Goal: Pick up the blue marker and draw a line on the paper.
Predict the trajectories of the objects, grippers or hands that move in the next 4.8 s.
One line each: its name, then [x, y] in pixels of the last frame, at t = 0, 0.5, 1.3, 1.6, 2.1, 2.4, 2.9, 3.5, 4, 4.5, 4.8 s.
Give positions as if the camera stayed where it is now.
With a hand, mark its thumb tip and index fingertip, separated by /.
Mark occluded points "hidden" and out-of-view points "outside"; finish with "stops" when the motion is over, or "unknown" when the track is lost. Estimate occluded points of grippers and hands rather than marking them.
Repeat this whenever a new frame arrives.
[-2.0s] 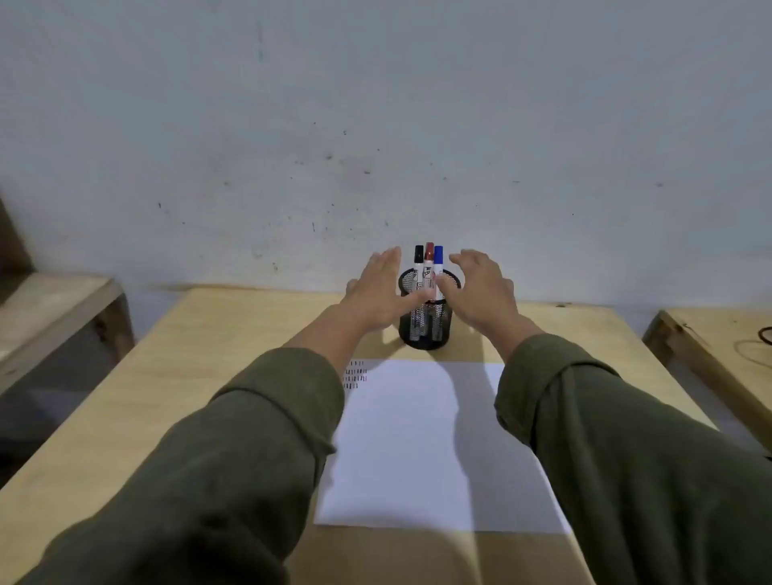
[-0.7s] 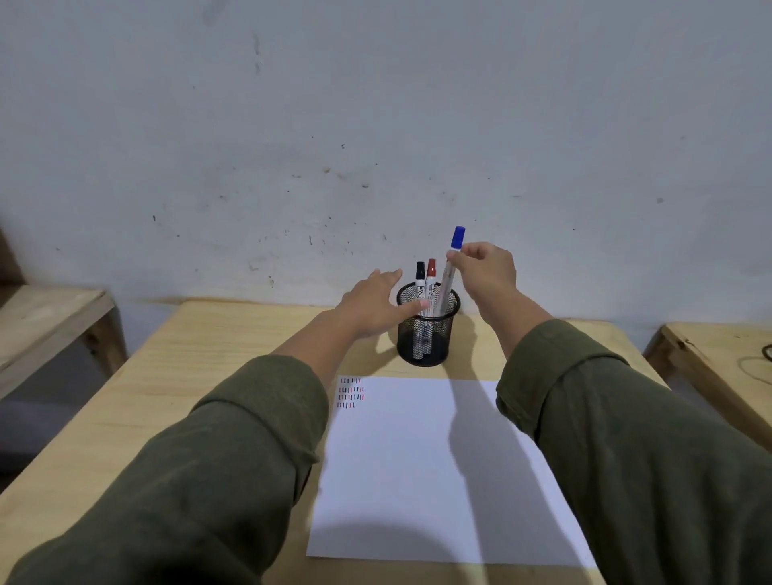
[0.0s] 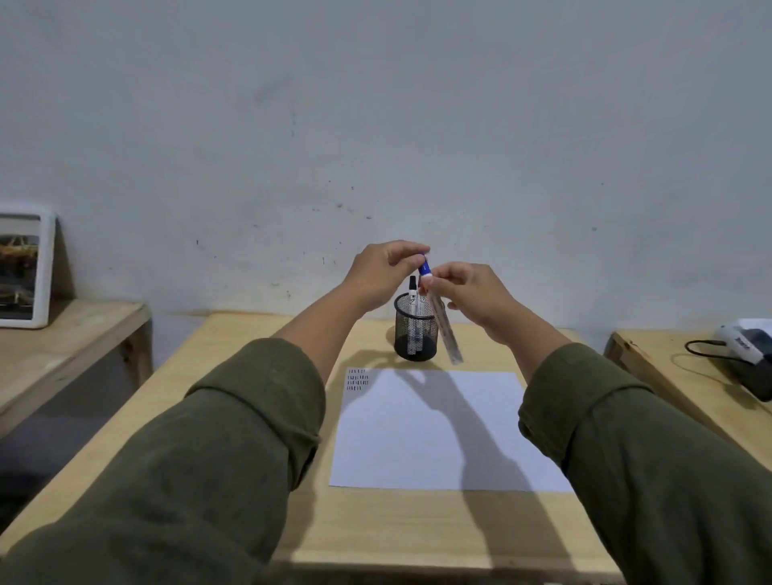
blue marker: [440, 311] [422, 274] [451, 281] [441, 309] [422, 335] [420, 343] [415, 358] [402, 367] [400, 367] [401, 367] [408, 365]
blue marker cap: [423, 265] [377, 266] [367, 286] [319, 320] [313, 373] [315, 379] stops
left hand: [419, 258]/[428, 251] [374, 254]/[378, 263] [355, 276]/[369, 294] [322, 315]/[324, 321] [315, 378]/[315, 376] [320, 385]/[313, 374] [349, 417]/[350, 397] [349, 419]/[351, 402] [349, 419]/[351, 401] [349, 418]/[351, 401] [347, 411]/[345, 389]
right hand: [426, 280]/[422, 283] [449, 264]/[437, 269] [422, 269]/[419, 278] [410, 303]/[409, 306] [388, 337]/[391, 334] [387, 345]/[387, 340] [382, 361]/[384, 360] [378, 376]/[374, 386] [374, 377]/[371, 384] [375, 378]/[372, 388] [380, 372]/[377, 377]

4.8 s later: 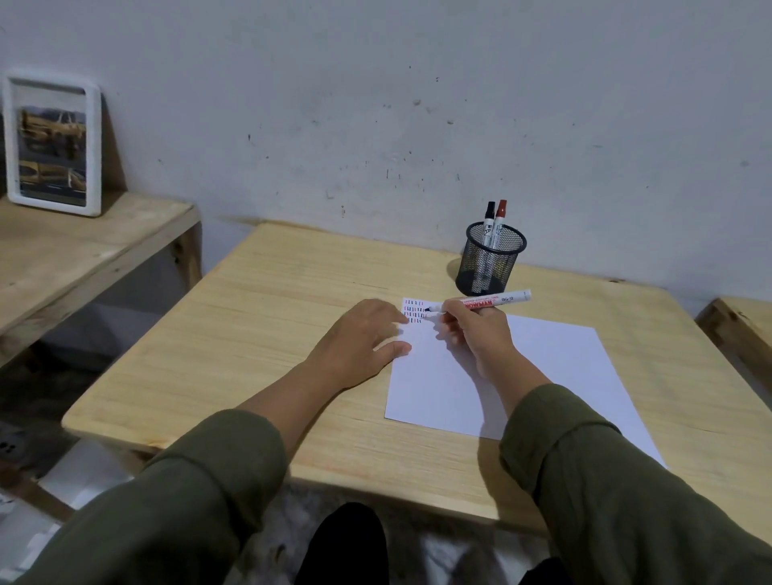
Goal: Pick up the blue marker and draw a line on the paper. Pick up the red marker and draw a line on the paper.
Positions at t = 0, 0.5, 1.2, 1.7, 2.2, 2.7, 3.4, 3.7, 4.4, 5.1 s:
blue marker: [479, 303] [491, 286] [513, 272] [516, 262] [483, 244] [504, 212] [536, 201] [510, 232] [504, 242] [504, 242]
red marker: [495, 239] [495, 239] [495, 239] [495, 239] [495, 239] [495, 239] [495, 239] [495, 239] [496, 238] [503, 213]
blue marker cap: [372, 304] [374, 303] [434, 271] [453, 270] [426, 244] [485, 166] [557, 165] [529, 200] [516, 209] [516, 209]
red marker cap: [502, 209] [502, 209] [502, 209] [502, 209] [502, 209] [502, 209] [502, 209] [502, 209] [503, 206] [515, 179]
left hand: [406, 343]/[404, 319] [376, 305]/[385, 300] [434, 274]/[431, 259] [452, 273]/[454, 262] [427, 251]/[431, 235] [486, 167]/[483, 155] [492, 229]/[471, 214] stops
right hand: [445, 306]/[441, 311] [454, 286]/[449, 282] [471, 269]/[460, 272] [473, 262]/[464, 269] [496, 247]/[502, 244] [496, 228]/[492, 225] [535, 187]/[536, 190] [516, 215]/[514, 240] [500, 210]/[502, 196] [515, 171]/[513, 169]

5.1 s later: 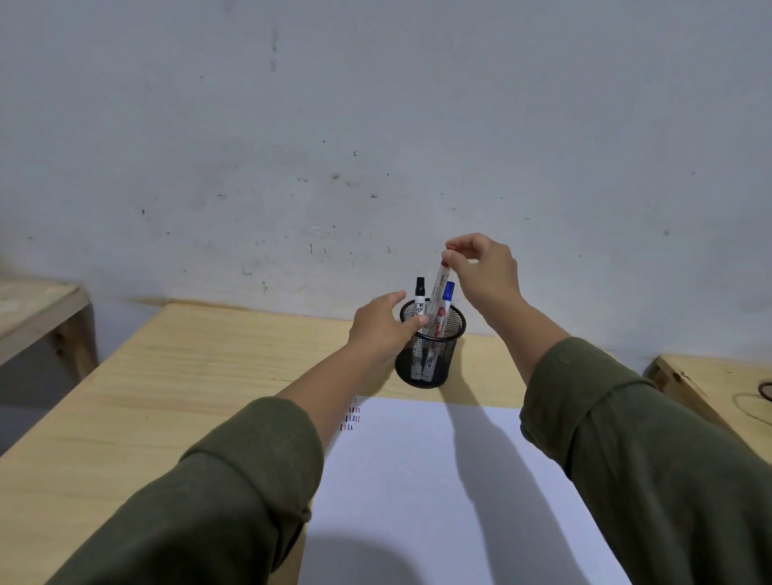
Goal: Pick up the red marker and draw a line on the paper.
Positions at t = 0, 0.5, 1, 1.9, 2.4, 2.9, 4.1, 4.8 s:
red marker: [435, 299] [443, 269] [442, 362] [476, 322] [456, 334] [421, 393] [410, 410] [404, 412]
red marker cap: [446, 259] [461, 222] [437, 277] [399, 308] [384, 320] [320, 392] [297, 415] [297, 415]
left hand: [427, 312]/[404, 290] [433, 281]/[429, 278] [405, 285]/[411, 257] [397, 293]/[400, 297] [370, 304]/[384, 314] [311, 381]/[326, 394] [345, 472]/[341, 437] [346, 476]/[341, 439]
right hand: [446, 250]/[444, 247] [462, 212]/[461, 203] [425, 298]/[417, 307] [488, 272]/[439, 291] [439, 300]/[424, 320] [390, 383]/[383, 370] [382, 407]/[376, 423] [379, 411]/[374, 426]

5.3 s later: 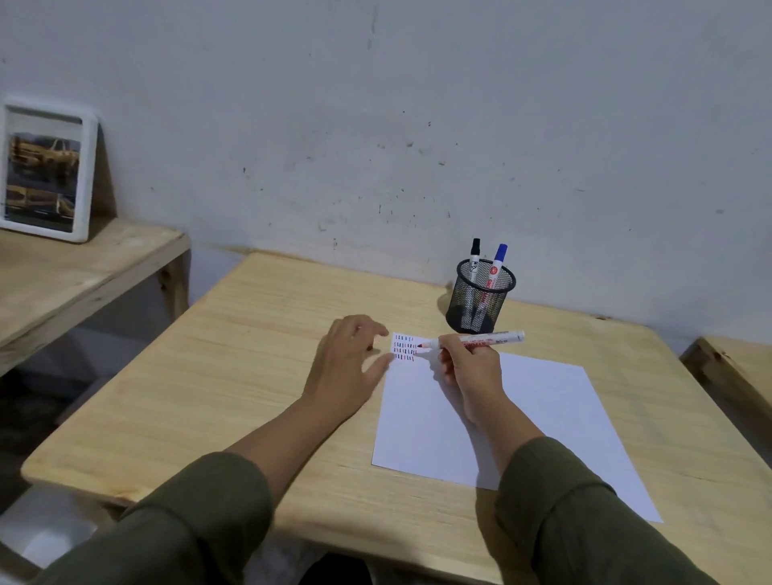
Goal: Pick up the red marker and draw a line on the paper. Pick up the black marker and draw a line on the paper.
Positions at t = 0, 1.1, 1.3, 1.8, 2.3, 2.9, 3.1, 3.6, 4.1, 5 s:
red marker: [472, 340] [518, 298] [514, 297] [513, 308] [488, 299] [528, 227] [511, 235] [490, 266] [482, 280] [482, 280]
black marker: [470, 281] [470, 281] [470, 281] [470, 281] [470, 281] [470, 281] [470, 281] [470, 281] [470, 281] [486, 237]
red marker cap: hidden [449, 300] [458, 302] [459, 314] [453, 258] [550, 185] [532, 195] [499, 232] [490, 247] [490, 247]
black marker cap: [475, 246] [475, 246] [475, 246] [475, 246] [475, 246] [475, 246] [475, 246] [475, 246] [475, 246] [501, 197]
left hand: [388, 356]/[385, 333] [442, 304]/[447, 295] [449, 303]/[453, 297] [453, 317]/[459, 309] [444, 257]/[458, 244] [468, 258]/[455, 244] [474, 262]/[457, 247] [475, 271]/[463, 255] [476, 271]/[462, 255] [480, 257]/[471, 251]
right hand: [443, 341]/[440, 354] [476, 296]/[472, 303] [474, 296]/[469, 304] [474, 303]/[468, 314] [493, 298]/[503, 303] [526, 218]/[532, 211] [511, 220]/[515, 224] [481, 258]/[493, 266] [482, 258]/[497, 240] [495, 203]/[504, 188]

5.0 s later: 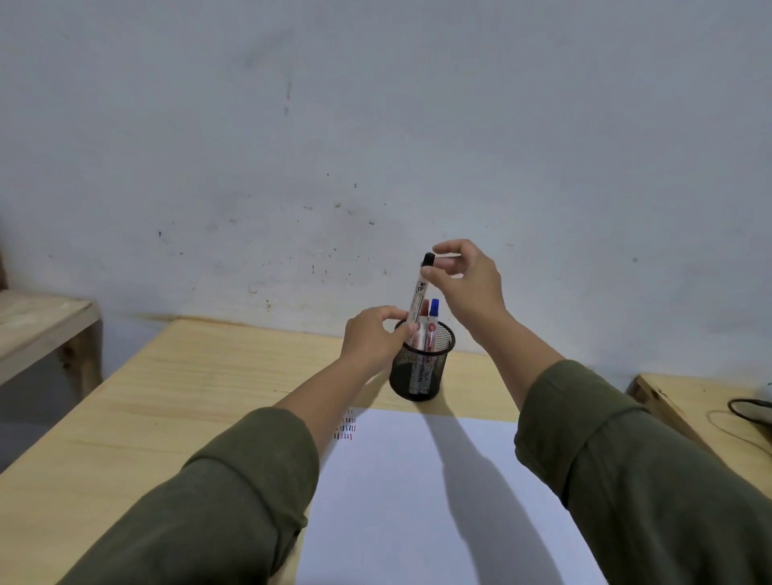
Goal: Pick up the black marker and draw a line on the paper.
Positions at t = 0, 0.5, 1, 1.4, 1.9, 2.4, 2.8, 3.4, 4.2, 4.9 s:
black marker: [417, 300] [432, 293] [438, 396] [433, 343] [459, 340] [427, 363] [411, 384] [415, 395] [413, 419] [403, 419]
black marker cap: [428, 261] [431, 243] [402, 328] [367, 334] [390, 341] [361, 369] [347, 377] [290, 390] [298, 417] [298, 417]
left hand: [414, 320]/[407, 312] [434, 323]/[427, 320] [397, 329]/[410, 318] [363, 324]/[367, 323] [383, 334]/[393, 333] [355, 347]/[367, 379] [339, 357]/[352, 383] [298, 391]/[301, 384] [343, 474]/[337, 437] [342, 472]/[336, 438]
right hand: [423, 267]/[432, 251] [427, 277]/[426, 269] [419, 360]/[412, 328] [481, 335]/[414, 324] [420, 334]/[416, 336] [389, 364]/[386, 359] [374, 388]/[367, 378] [383, 400]/[375, 390] [377, 415]/[373, 418] [372, 421]/[366, 433]

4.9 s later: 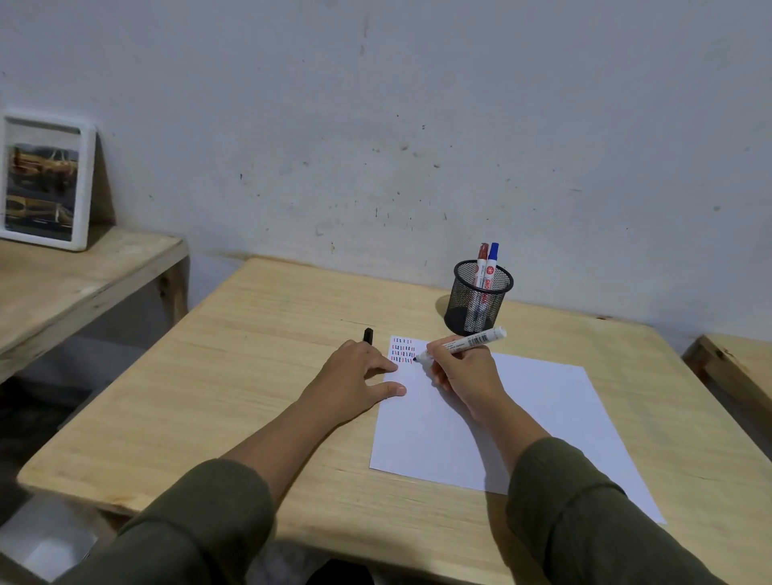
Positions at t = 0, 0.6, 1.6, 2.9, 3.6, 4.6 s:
black marker: [462, 345] [469, 344] [494, 307] [456, 295] [480, 286] [481, 260]
black marker cap: [368, 337] [368, 337] [422, 305] [414, 283] [476, 234] [487, 225]
left hand: [405, 386]/[398, 361] [383, 355]/[383, 326] [415, 306]/[422, 297] [412, 288]/[420, 278] [469, 241]/[483, 226] [468, 274]/[459, 255]
right hand: [433, 346]/[427, 356] [437, 344]/[432, 349] [459, 301]/[450, 300] [483, 287]/[469, 288] [478, 286]/[475, 294] [474, 257]/[483, 266]

